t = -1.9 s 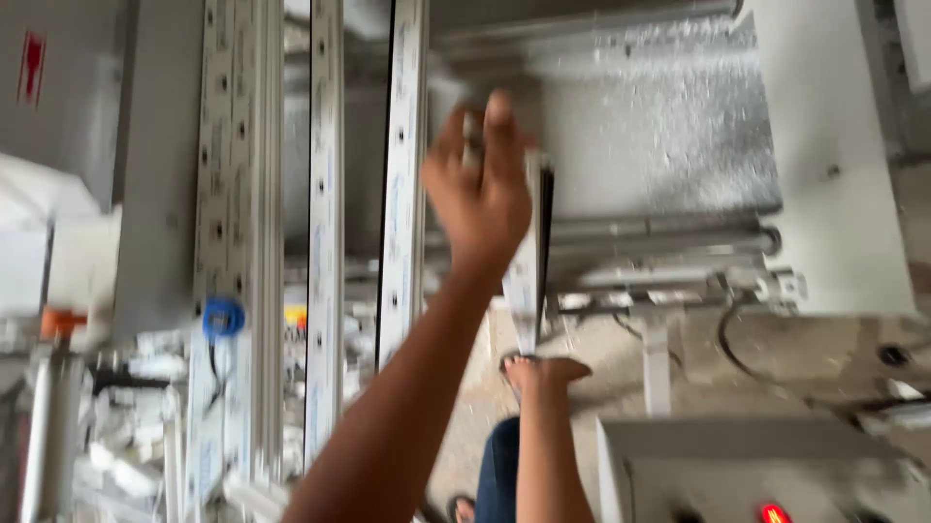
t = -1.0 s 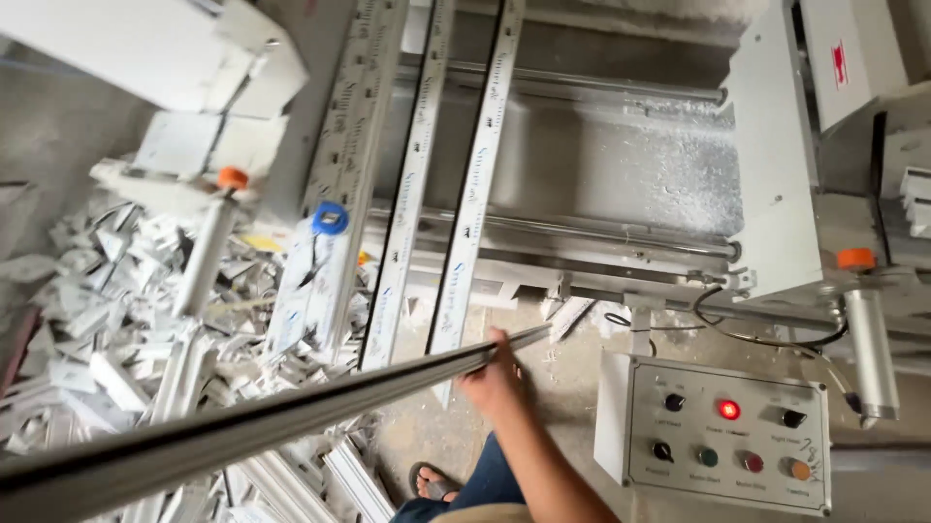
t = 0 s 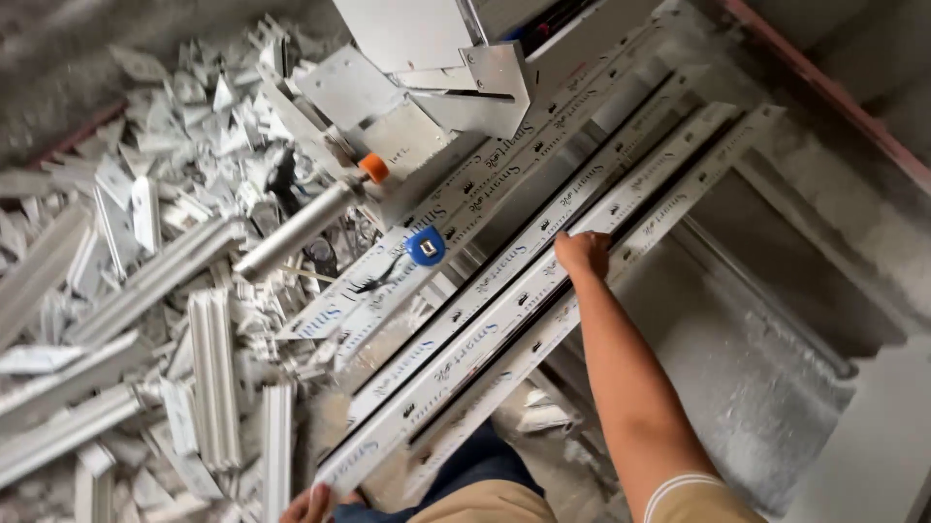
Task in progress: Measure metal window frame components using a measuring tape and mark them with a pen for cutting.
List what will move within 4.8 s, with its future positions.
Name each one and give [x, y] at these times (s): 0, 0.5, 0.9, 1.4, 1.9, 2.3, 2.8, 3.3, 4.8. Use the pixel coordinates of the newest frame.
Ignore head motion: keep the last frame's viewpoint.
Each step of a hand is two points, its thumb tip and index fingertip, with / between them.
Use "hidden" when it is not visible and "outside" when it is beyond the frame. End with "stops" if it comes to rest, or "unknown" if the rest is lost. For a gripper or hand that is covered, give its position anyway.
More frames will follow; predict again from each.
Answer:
white mitred window frame profile: [531, 295] [584, 267] [566, 268] [581, 257] [594, 254] [586, 258] [598, 226] [584, 228] [591, 259]
white mitred window frame profile: [527, 250] [527, 250] [527, 250] [527, 250] [527, 250] [527, 250] [557, 215] [552, 212] [549, 204]
blue tape measure: [425, 245] [425, 245] [425, 245] [425, 245] [425, 245] [449, 233] [482, 295] [509, 314] [383, 458]
left hand: [342, 489]/[340, 477] [392, 461]/[386, 470] [395, 440]/[386, 447] [410, 418]/[369, 442] [446, 397]/[392, 429] [479, 250]/[439, 212] [501, 291]/[474, 287] [534, 301]/[508, 317] [408, 441]/[396, 453]
right hand: [562, 234]/[601, 243] [598, 269]/[637, 238] [569, 293]/[593, 266] [580, 250]/[606, 230] [589, 249]/[618, 220] [590, 247]/[619, 216] [581, 251]/[584, 210] [584, 251]/[570, 216] [804, 82]/[805, 75]

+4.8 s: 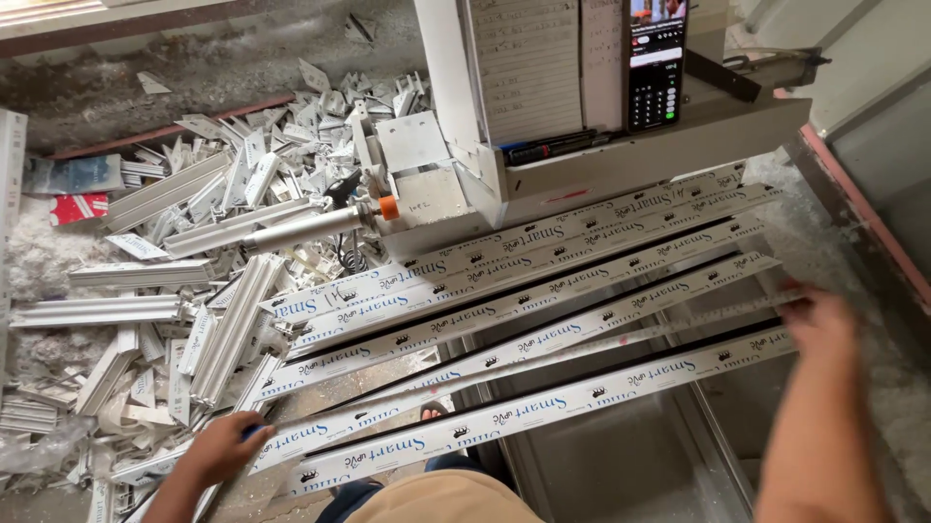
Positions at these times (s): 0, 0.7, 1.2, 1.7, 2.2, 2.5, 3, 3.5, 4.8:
white mitred window frame profile: [509, 353] [546, 319] stops
blue tape measure: [250, 431] [378, 400] [354, 410] [351, 414] [376, 389] [375, 384] [373, 378] [374, 375] [389, 345]
blue-capped marker pen: [538, 144] [538, 144] [538, 144] [538, 144] [538, 144] [538, 144] [538, 144] [538, 144] [526, 97]
left hand: [276, 428]/[266, 434] [403, 395]/[383, 406] [380, 403]/[359, 414] [375, 407]/[355, 419] [395, 383]/[378, 391] [395, 377]/[379, 382] [393, 370]/[377, 378] [395, 369]/[379, 376] [406, 345]/[389, 344]
right hand: [797, 286]/[801, 280] [586, 308]/[581, 312] [571, 316]/[561, 318] [569, 319]/[558, 322] [580, 291]/[579, 298] [577, 286]/[577, 298] [574, 286]/[572, 295] [578, 285]/[575, 293] [539, 118]/[536, 113]

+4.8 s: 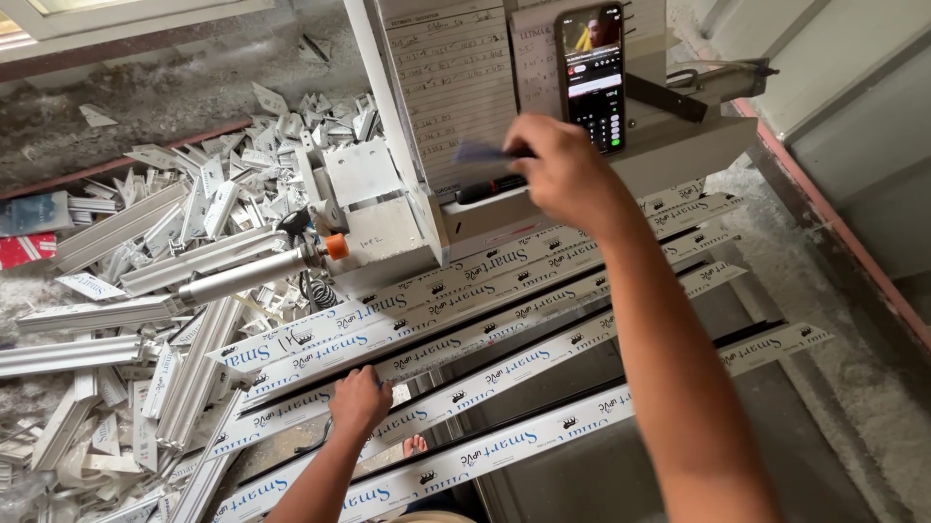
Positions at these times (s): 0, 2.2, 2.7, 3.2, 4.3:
blue-capped marker pen: [498, 151] hidden hidden [657, 461] [560, 337]

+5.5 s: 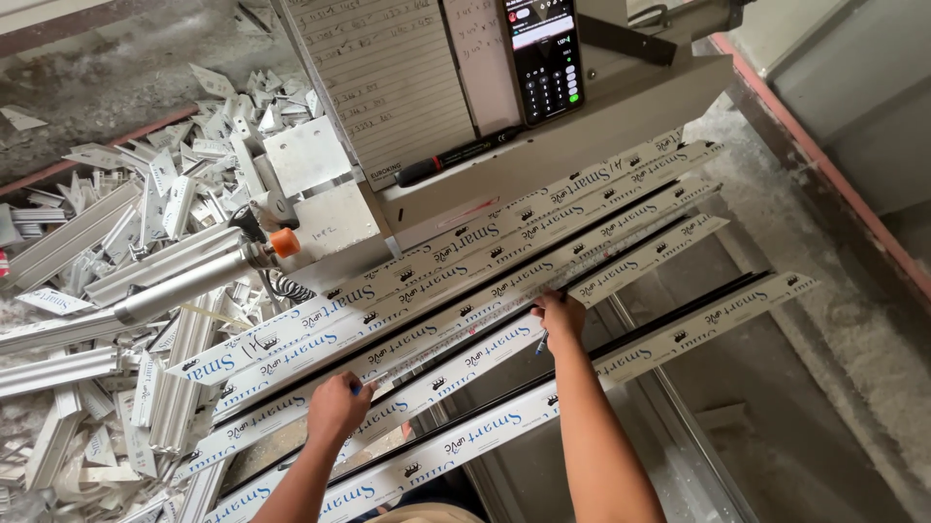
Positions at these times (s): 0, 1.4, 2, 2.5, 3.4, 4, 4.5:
blue tape measure: [354, 388] [348, 385] [318, 403] [347, 385] stops
blue-capped marker pen: [547, 331] [554, 325] [490, 339] [486, 341] [496, 316] [481, 323] [492, 320]
left hand: [375, 385]/[357, 392] [370, 385]/[353, 389] [342, 402]/[323, 406] [371, 387]/[349, 390] [376, 390]/[361, 392] stops
right hand: [545, 290]/[541, 293] [568, 306]/[562, 294] [503, 323]/[492, 307] [492, 322]/[487, 307] [469, 317]/[468, 321] [458, 338]/[458, 333] [470, 334]/[469, 330]

